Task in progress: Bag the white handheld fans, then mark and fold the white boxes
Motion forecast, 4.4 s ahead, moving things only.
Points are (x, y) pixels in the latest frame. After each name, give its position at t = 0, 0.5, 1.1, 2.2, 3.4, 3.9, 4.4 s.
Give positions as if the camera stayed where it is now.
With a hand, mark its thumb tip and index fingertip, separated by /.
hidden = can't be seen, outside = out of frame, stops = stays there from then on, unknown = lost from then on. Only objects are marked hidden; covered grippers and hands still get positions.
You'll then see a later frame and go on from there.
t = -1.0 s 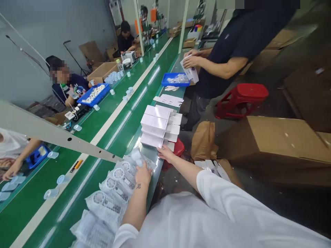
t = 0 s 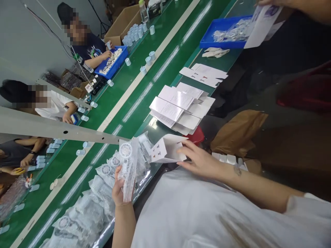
white carton 1: (168, 149) (159, 139) (158, 144) (123, 122) (154, 79) stops
bagged handheld fan 1: (127, 165) (150, 144) (155, 142) hidden hidden hidden hidden
bagged handheld fan 2: hidden hidden hidden (151, 150) (134, 157) (143, 151) (144, 153)
left hand: (122, 177)/(122, 167) (148, 155)/(149, 150) (158, 151)/(160, 151) (148, 157)/(147, 154) (130, 165)/(128, 159) (136, 146)/(139, 147) (147, 152)/(142, 151)
right hand: (179, 161)/(176, 157) (164, 149)/(158, 139) (166, 151)/(160, 140) (126, 121)/(116, 113) unknown

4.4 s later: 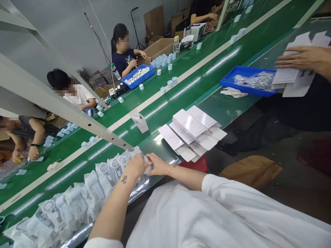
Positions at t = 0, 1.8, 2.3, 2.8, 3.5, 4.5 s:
white carton 2: (147, 164) (158, 107) stops
white carton 3: hidden (186, 123) (147, 155) (157, 163) (152, 156) (145, 150)
bagged handheld fan 3: hidden (116, 169) (126, 164) (143, 159) (143, 159) (147, 158)
left hand: (148, 163)/(144, 160) (117, 170)/(118, 170) (131, 171)/(125, 169) (138, 174)/(142, 164) (137, 167)/(138, 161) (139, 168)/(141, 164)
right hand: (148, 174)/(145, 158) (184, 130)/(186, 114) (155, 154)/(153, 155) (156, 156)/(156, 155) (156, 163)/(143, 156) (155, 165)/(148, 152)

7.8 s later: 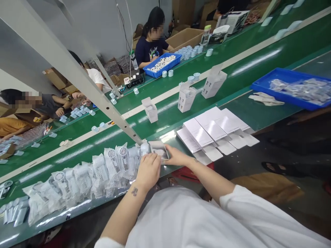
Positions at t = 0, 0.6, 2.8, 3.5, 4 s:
white carton 4: (159, 152) hidden (142, 114) stops
bagged handheld fan 5: (145, 149) (146, 154) (164, 146) (156, 146) hidden
left hand: (155, 164)/(160, 159) (150, 165)/(143, 159) (158, 147)/(158, 143) (146, 150)/(152, 148) (162, 156)/(166, 148)

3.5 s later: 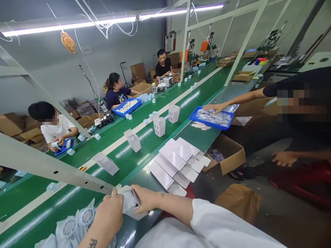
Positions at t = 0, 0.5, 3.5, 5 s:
white carton 5: (134, 205) (137, 203) (94, 173) (94, 173)
bagged handheld fan 6: hidden hidden outside (115, 192)
left hand: (113, 209)/(121, 202) (132, 211)/(136, 197) outside/(73, 240) (120, 209)/(117, 199)
right hand: (137, 218)/(127, 190) (140, 213)/(133, 193) unknown

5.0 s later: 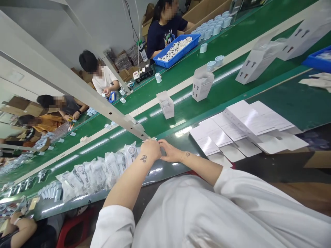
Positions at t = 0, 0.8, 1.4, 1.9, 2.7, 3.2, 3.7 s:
white carton 6: (160, 148) (153, 146) (111, 156) (112, 134) (116, 135) stops
white carton 7: hidden hidden (206, 143) (203, 158) (164, 146) (162, 154) (157, 150)
bagged handheld fan 7: hidden hidden hidden hidden (117, 165) (136, 157) hidden
left hand: (158, 155)/(155, 148) (157, 156)/(158, 150) (102, 161)/(105, 159) (113, 137)/(115, 135) (120, 167)/(110, 167) (132, 168)/(128, 160) (152, 161)/(153, 157)
right hand: (161, 157)/(158, 148) (162, 157)/(158, 148) (198, 149)/(203, 151) (194, 163)/(199, 164) (165, 154)/(161, 149) (163, 161)/(156, 151) (160, 161)/(151, 151)

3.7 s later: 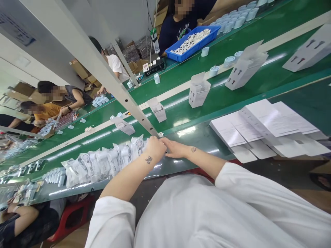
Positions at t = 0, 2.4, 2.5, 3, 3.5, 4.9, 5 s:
white carton 7: (163, 145) (115, 130) stops
white carton 8: hidden (163, 145) (163, 147) (158, 149) (166, 149) (101, 136) (101, 136)
bagged handheld fan 8: (138, 147) hidden (136, 150) (148, 148) (158, 146) hidden hidden
right hand: (167, 155)/(159, 144) (170, 155)/(164, 143) (171, 156)/(163, 143) (168, 164)/(161, 145) (167, 160)/(161, 144) unknown

